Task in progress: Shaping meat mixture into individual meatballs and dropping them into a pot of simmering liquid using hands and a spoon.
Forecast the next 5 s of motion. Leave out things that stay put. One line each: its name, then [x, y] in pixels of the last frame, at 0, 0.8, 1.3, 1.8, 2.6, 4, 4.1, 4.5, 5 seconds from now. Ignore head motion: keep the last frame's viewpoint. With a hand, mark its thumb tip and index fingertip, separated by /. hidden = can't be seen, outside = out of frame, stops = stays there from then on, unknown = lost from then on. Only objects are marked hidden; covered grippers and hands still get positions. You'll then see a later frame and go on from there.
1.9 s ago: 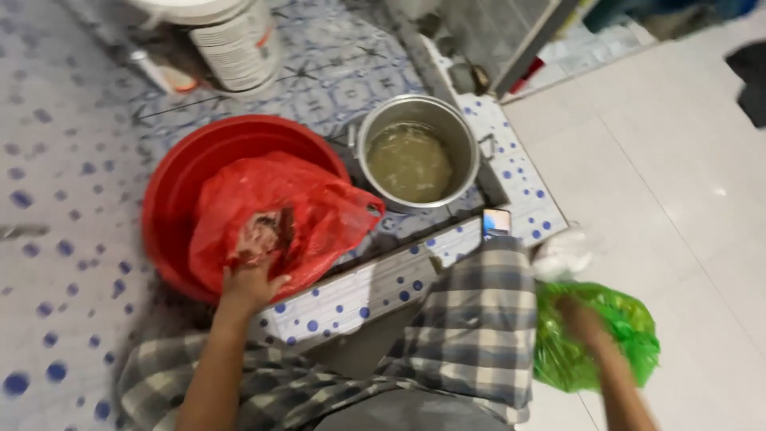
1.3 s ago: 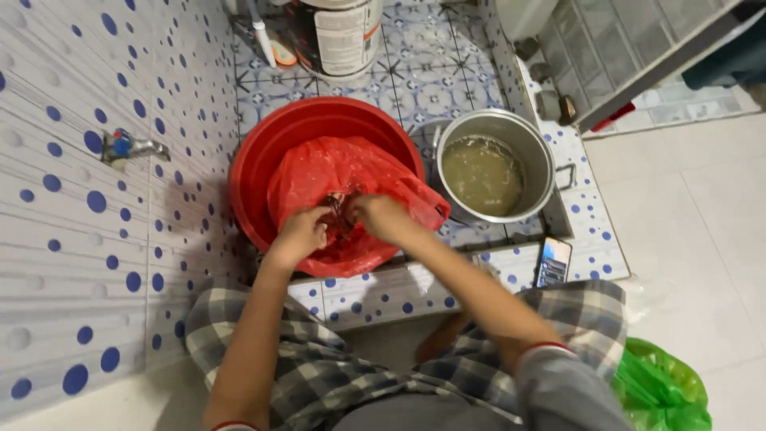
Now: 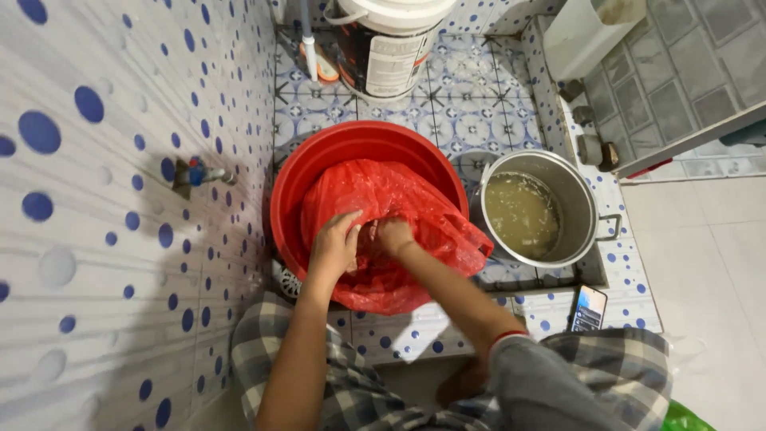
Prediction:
metal spoon: hidden [539, 182] [596, 276] [583, 294] [419, 220] [449, 230] [446, 225] [439, 222] [439, 248]
red plastic bag: [385, 230] [390, 238] [392, 239] [385, 229] [389, 217] [373, 210] [377, 204] [385, 203] [390, 205]
left hand: [358, 227]/[363, 211] [379, 233]/[379, 224] [387, 230]/[387, 219] [393, 218]/[389, 207] [371, 191]/[365, 159] [330, 222]/[327, 220] [362, 225]/[356, 226] [434, 263]/[423, 269] [443, 253]/[440, 259]
right hand: [384, 232]/[386, 231] [576, 250]/[575, 223] [607, 315]/[598, 314] [616, 355]/[595, 353] [450, 233]/[447, 233] [473, 236]/[472, 236] [471, 231]/[465, 230] [465, 231]/[454, 230] [460, 250]/[460, 253]

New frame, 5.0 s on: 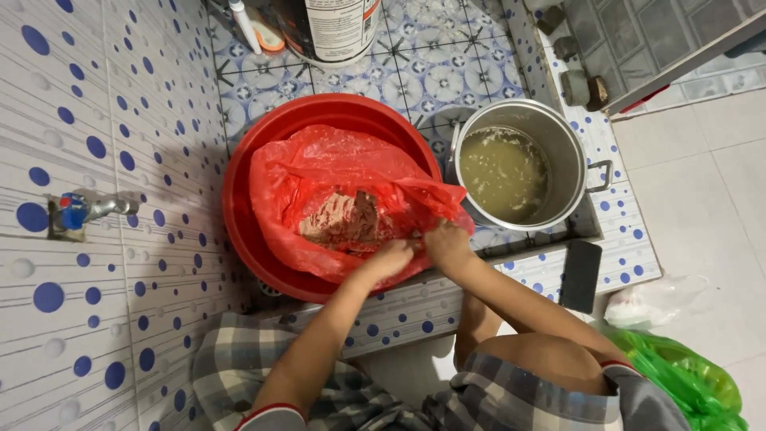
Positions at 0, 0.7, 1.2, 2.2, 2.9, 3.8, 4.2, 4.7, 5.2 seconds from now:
metal spoon: [414, 236] [415, 223] [411, 219] [428, 260] [403, 245] [421, 227] [400, 242] [411, 217] [409, 204]
handful of pale meat mixture: hidden hidden hidden [335, 199] [331, 214] [328, 213] [337, 216] [339, 205] [346, 206]
left hand: [415, 249]/[415, 252] [378, 209]/[368, 203] [386, 235]/[381, 227] [336, 179]/[335, 170] [333, 190]/[330, 185] [342, 184]/[336, 180] [343, 179]/[336, 191] [359, 188]/[347, 187] [365, 185]/[360, 184]
right hand: [437, 236]/[438, 238] [446, 233]/[431, 227] [443, 231]/[429, 223] [433, 277]/[446, 282] [404, 277]/[411, 272] [448, 248]/[440, 250] [434, 245]/[426, 243] [443, 236]/[430, 227] [436, 227]/[426, 214]

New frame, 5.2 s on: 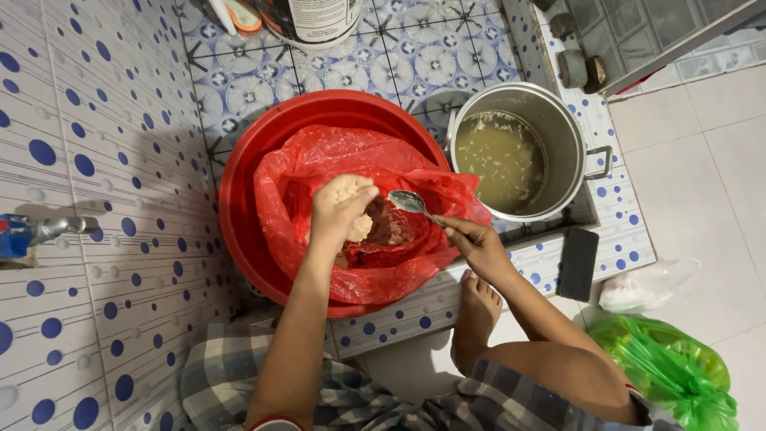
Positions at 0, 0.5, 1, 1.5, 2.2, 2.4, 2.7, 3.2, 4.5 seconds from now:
metal spoon: [419, 208] [420, 205] [422, 204] [422, 205] [409, 182] [388, 186] [376, 189] [392, 212] [503, 168]
handful of pale meat mixture: [352, 213] [355, 214] [354, 214] [356, 213] [357, 215] [358, 215] [364, 224] hidden [361, 216]
pale meatball: hidden hidden hidden hidden hidden hidden [355, 202] [375, 208] hidden
left hand: [373, 190]/[367, 188] [364, 185]/[360, 200] [376, 201]/[366, 205] [384, 197]/[372, 178] [382, 197]/[371, 184] [384, 201]/[372, 190] [383, 201]/[375, 206] [372, 210]/[374, 204] [377, 202]/[368, 212]
right hand: [448, 232]/[437, 218] [448, 230]/[438, 215] [448, 231]/[438, 216] [448, 231]/[437, 215] [447, 207]/[434, 193] [433, 208]/[419, 196] [422, 213]/[407, 203] [432, 223]/[423, 217] [519, 185]/[508, 179]

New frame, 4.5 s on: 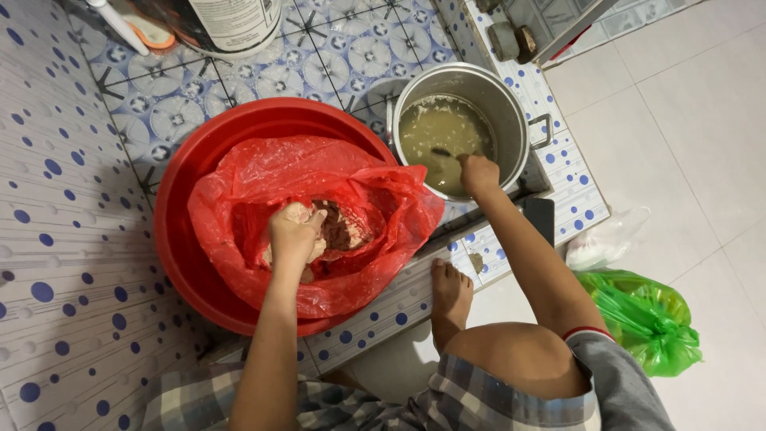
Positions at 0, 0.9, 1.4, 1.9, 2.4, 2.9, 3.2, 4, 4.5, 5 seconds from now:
metal spoon: [450, 154] [352, 247] [349, 233] [361, 228] [361, 227] [362, 226] [361, 226] [364, 224] [365, 223] [367, 216]
handful of pale meat mixture: [305, 233] [305, 237] [290, 223] [296, 230] stops
left hand: [321, 216]/[312, 228] [268, 191]/[280, 212] [304, 202]/[300, 193] [297, 196]/[294, 210] [313, 210]/[305, 214] [309, 203]/[305, 203] [312, 216]/[303, 217] [313, 215]/[305, 218] [314, 210]/[307, 205] [321, 212]/[305, 221]
right hand: [468, 168]/[457, 164] [376, 247]/[365, 242] [382, 242]/[373, 235] [392, 241]/[384, 236] [391, 241]/[382, 235] [391, 239]/[383, 234] [391, 240]/[382, 234] [393, 238]/[386, 232] [393, 237]/[386, 233] [395, 230]/[387, 225]

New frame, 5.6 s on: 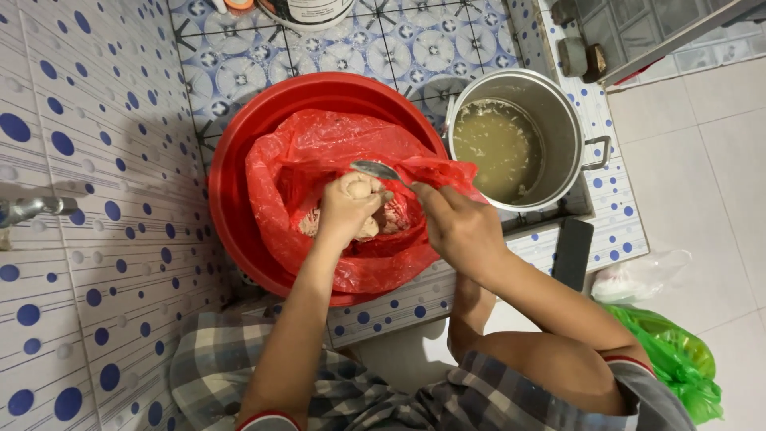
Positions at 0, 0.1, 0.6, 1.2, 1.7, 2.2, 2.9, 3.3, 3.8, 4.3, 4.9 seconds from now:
metal spoon: [388, 175] [387, 175] [385, 192] [470, 150] [497, 156] [420, 187] [402, 214] [414, 211] stops
handful of pale meat mixture: [361, 206] [365, 216] [363, 221] [350, 203] [349, 205] [359, 210] [355, 192] [343, 195] [351, 198] stops
pale meatball: [358, 188] [359, 189] [362, 190] [456, 137] hidden hidden hidden hidden hidden hidden hidden
left hand: [390, 198]/[385, 185] [390, 198]/[382, 193] [375, 197]/[372, 195] [370, 200]/[364, 200] [371, 195]/[363, 202] [370, 172]/[339, 190] [382, 180]/[372, 178] [363, 175]/[346, 183] [376, 180]/[370, 177] [371, 180]/[361, 184] [372, 186]/[364, 189]
right hand: [429, 195]/[417, 189] [427, 196]/[416, 191] [417, 212]/[406, 204] [490, 174]/[484, 170] [507, 174]/[502, 166] [454, 205]/[446, 197] [433, 229]/[423, 219] [446, 232]/[437, 221] stops

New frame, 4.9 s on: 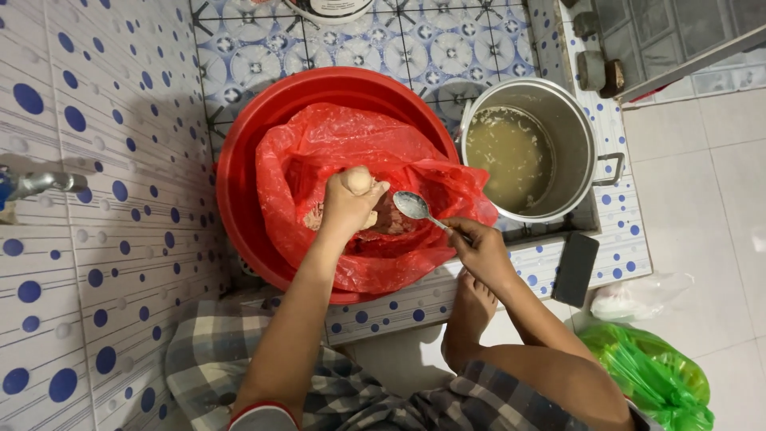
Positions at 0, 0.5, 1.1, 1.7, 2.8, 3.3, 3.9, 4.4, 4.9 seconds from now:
metal spoon: [423, 212] [424, 212] [424, 212] [423, 211] [401, 187] [403, 207] [509, 166] [485, 141] [413, 222]
handful of pale meat mixture: [361, 200] [363, 199] [364, 197] [364, 201] [376, 222] [370, 212] [362, 202] [373, 207] [383, 201]
pale meatball: hidden hidden hidden [360, 183] [372, 192] [387, 199] [498, 163] hidden hidden
left hand: [383, 184]/[376, 186] [390, 182]/[386, 173] [386, 180]/[374, 169] [388, 188]/[376, 194] [404, 201]/[395, 204] [381, 197]/[380, 197] [385, 192]/[378, 196] [393, 180]/[375, 195] [408, 190]/[398, 177]
right hand: [451, 235]/[444, 224] [451, 235]/[443, 225] [452, 234]/[444, 225] [450, 234]/[444, 224] [436, 215]/[424, 203] [439, 222]/[430, 216] [521, 182]/[519, 176] [511, 173]/[505, 163] [437, 233]/[427, 227]

